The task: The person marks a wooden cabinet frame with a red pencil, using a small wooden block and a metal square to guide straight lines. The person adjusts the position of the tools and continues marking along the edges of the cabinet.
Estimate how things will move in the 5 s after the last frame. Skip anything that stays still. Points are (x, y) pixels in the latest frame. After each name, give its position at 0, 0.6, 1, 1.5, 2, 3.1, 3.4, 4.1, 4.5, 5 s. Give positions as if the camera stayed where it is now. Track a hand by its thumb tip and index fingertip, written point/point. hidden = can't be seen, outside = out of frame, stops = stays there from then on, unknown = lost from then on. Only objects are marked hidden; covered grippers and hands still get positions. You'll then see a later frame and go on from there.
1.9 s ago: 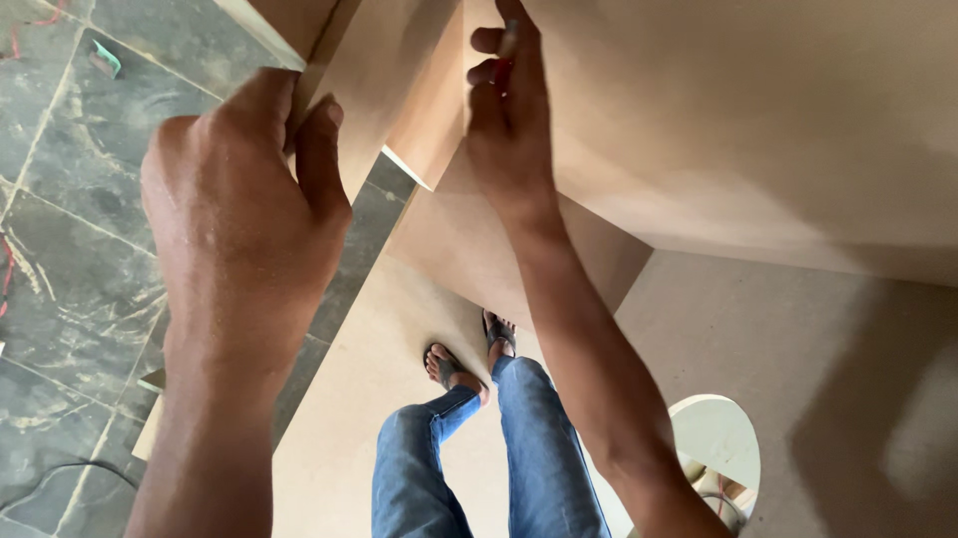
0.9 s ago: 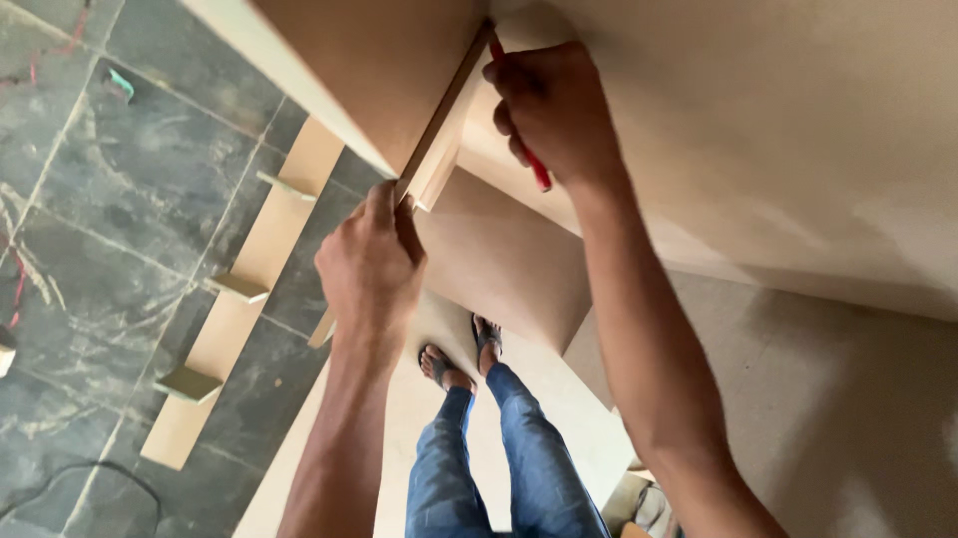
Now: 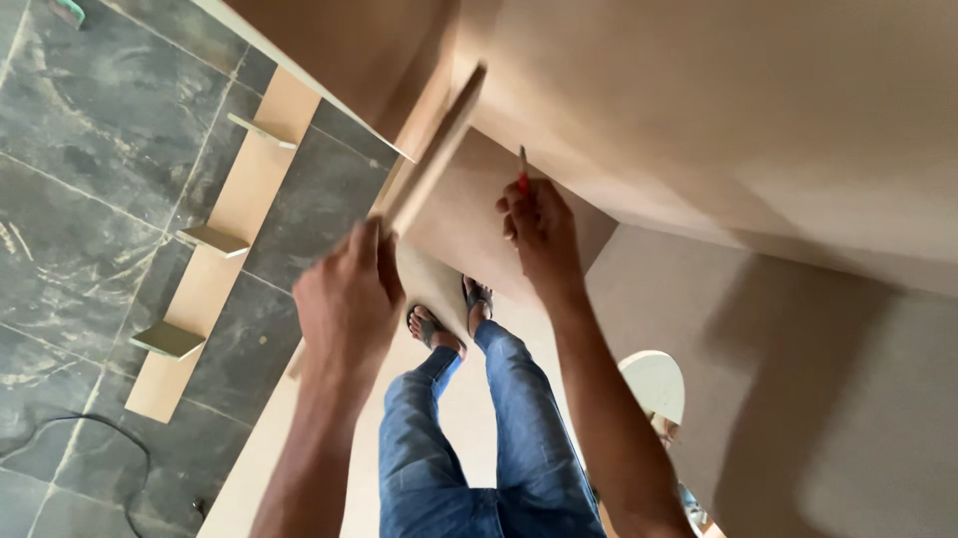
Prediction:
red pencil: (525, 187) (454, 178) (446, 137) (433, 106) stops
small rectangular wooden block: (419, 172) (408, 180) (407, 143) (381, 146) stops
left hand: (389, 235)/(384, 228) (380, 214)/(377, 204) (386, 180)/(383, 180) (374, 151)/(359, 168) (366, 147)/(351, 158) stops
right hand: (513, 194)/(507, 192) (429, 178)/(448, 153) (430, 128)/(449, 107) (406, 102)/(429, 63) (402, 100)/(423, 62) (404, 100)/(419, 68) (405, 99)/(424, 64) (402, 100)/(425, 58) stops

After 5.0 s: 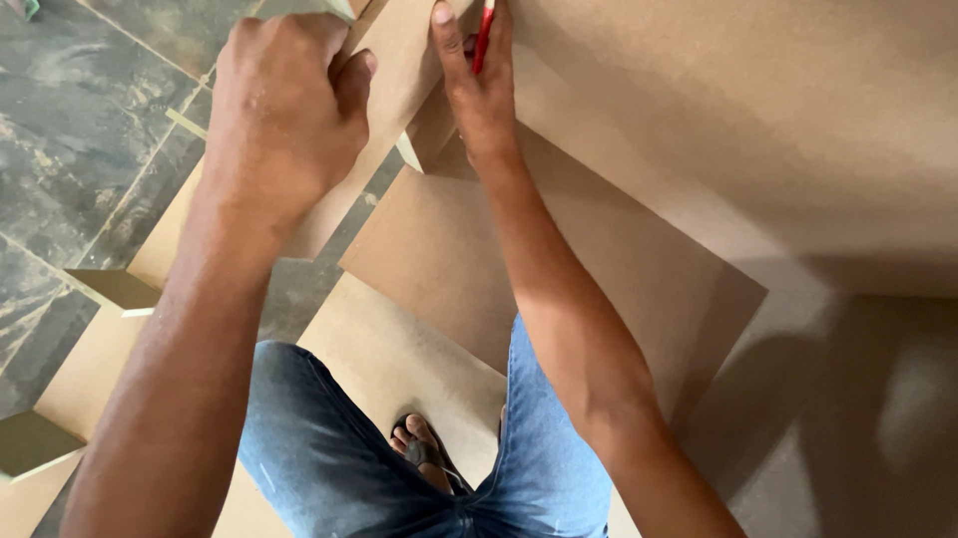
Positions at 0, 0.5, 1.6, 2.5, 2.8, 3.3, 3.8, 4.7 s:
red pencil: (481, 54) (478, 49) outside (448, 30) (512, 43) (477, 30) (476, 42) (477, 48)
small rectangular wooden block: (374, 105) (373, 103) (358, 45) (368, 52) (375, 41) (392, 41) (392, 49) (387, 57)
left hand: (364, 61)/(334, 83) (353, 63)/(327, 81) (333, 58)/(323, 63) (350, 48)/(336, 53) stops
right hand: (440, 19)/outside (431, 20)/outside outside (415, 15)/(400, 22) (488, 26)/(492, 18) outside outside (438, 5)/outside

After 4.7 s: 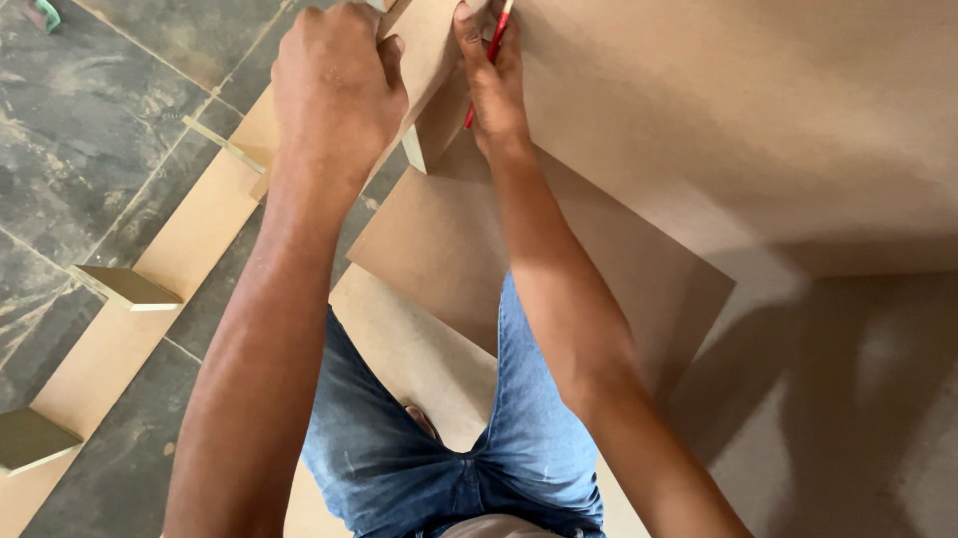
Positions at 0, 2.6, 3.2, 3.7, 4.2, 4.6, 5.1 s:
red pencil: (491, 57) hidden hidden (652, 88) (610, 200) (558, 306) outside
small rectangular wooden block: (415, 63) (425, 70) (432, 77) (452, 118) (500, 303) (490, 291) (490, 291)
left hand: (395, 46)/(373, 52) (395, 37)/(392, 34) (396, 39)/(392, 41) (420, 141)/(406, 143) (493, 289)/(497, 257) (479, 332)/(489, 324) (566, 528)/outside
right hand: (463, 16)/outside (564, 36)/(555, 50) unknown

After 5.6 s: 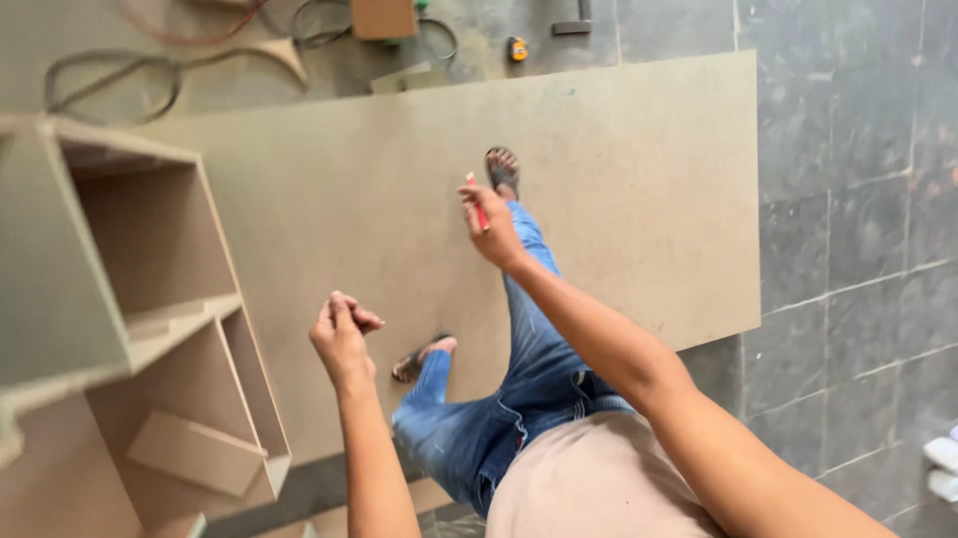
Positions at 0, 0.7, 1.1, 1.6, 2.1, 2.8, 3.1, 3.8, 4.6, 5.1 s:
red pencil: (477, 203) (537, 97) outside (315, 82) outside hidden hidden hidden hidden hidden
dark metal try square: (581, 18) (581, 18) outside (309, 92) (253, 56) hidden hidden hidden hidden hidden
left hand: (335, 292)/(355, 302) (469, 271)/(485, 273) (405, 270)/(409, 266) (341, 144)/(257, 64) (113, 172)/outside unknown
right hand: (468, 200)/(463, 184) (514, 126)/(517, 89) (496, 7)/outside (318, 120)/(309, 99) (68, 21)/(29, 65) unknown

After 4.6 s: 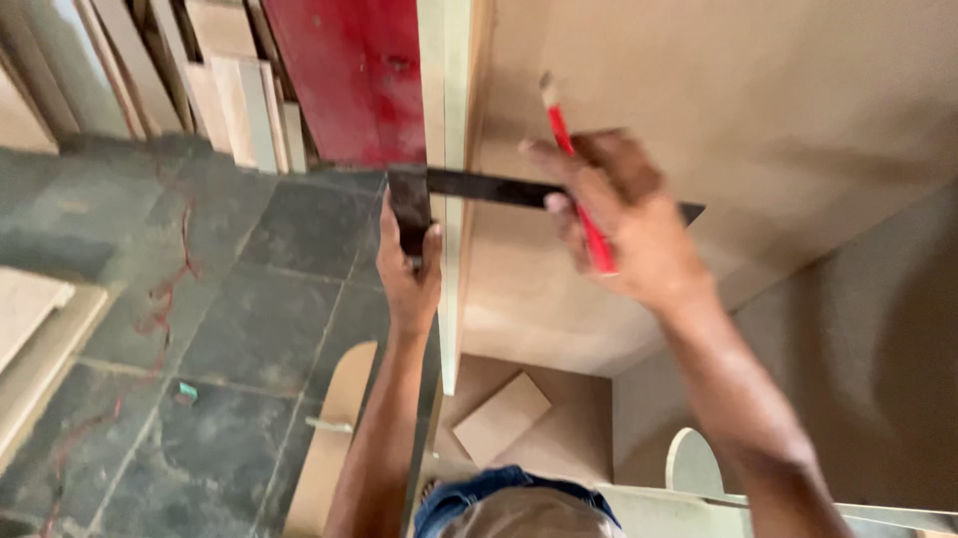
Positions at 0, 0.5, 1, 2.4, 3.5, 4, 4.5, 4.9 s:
red pencil: (576, 176) (579, 214) (577, 195) (558, 192) (667, 293) (557, 196) (517, 179) (536, 184)
dark metal try square: (486, 187) (471, 161) (473, 163) (470, 170) (612, 187) (464, 174) (483, 176) (481, 175)
left hand: (434, 224)/(394, 185) (435, 208)/(394, 170) (439, 211)/(398, 175) (444, 208)/(404, 178) (436, 206)/(394, 178) (444, 215)/(404, 179) (450, 219)/(419, 181) (449, 217)/(415, 180)
right hand: (559, 197)/(536, 152) (574, 212)/(566, 203) (581, 196)/(568, 187) (574, 221)/(564, 201) (665, 341)/(670, 298) (564, 195)/(549, 187) (536, 202)/(511, 173) (556, 205)/(528, 178)

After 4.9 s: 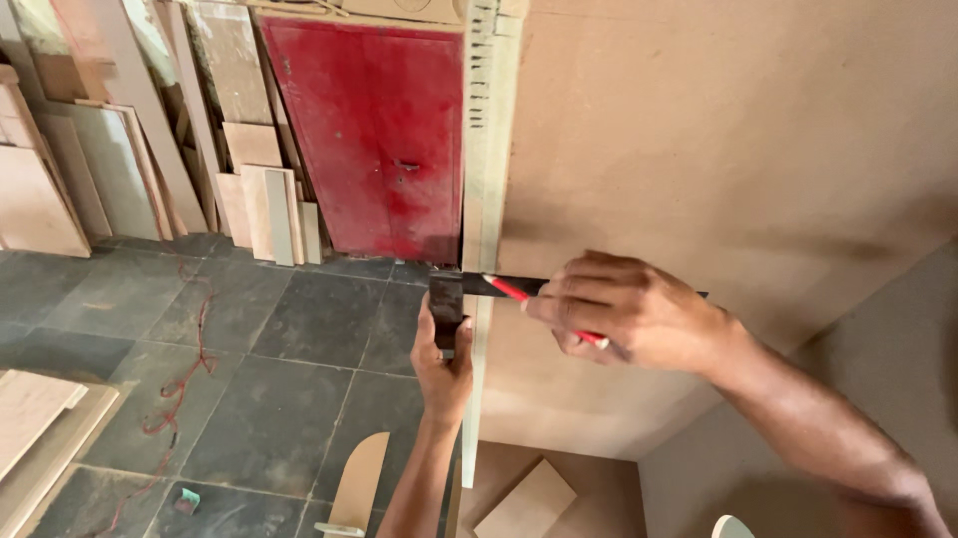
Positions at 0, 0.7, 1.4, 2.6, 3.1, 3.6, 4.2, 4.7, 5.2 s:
red pencil: (543, 309) (606, 262) (564, 260) (581, 279) (708, 288) (705, 306) (538, 295) (545, 292) (645, 336)
dark metal try square: (494, 285) (509, 282) (511, 267) (503, 256) (444, 281) (444, 286) (487, 263) (492, 256) (532, 268)
left hand: (466, 320)/(436, 288) (466, 315)/(432, 283) (465, 305)/(427, 273) (464, 296)/(430, 270) (465, 292)/(424, 267) (466, 288)/(424, 263) (472, 301)/(436, 269) (473, 298)/(436, 273) (481, 300)/(440, 275)
right hand: (561, 324)/(537, 307) (616, 294)/(595, 278) (569, 285)/(538, 262) (580, 273)/(561, 269) (646, 267)/(660, 274) (621, 316)/(620, 307) (543, 300)/(516, 288) (555, 292)/(527, 287) (617, 292)/(587, 283)

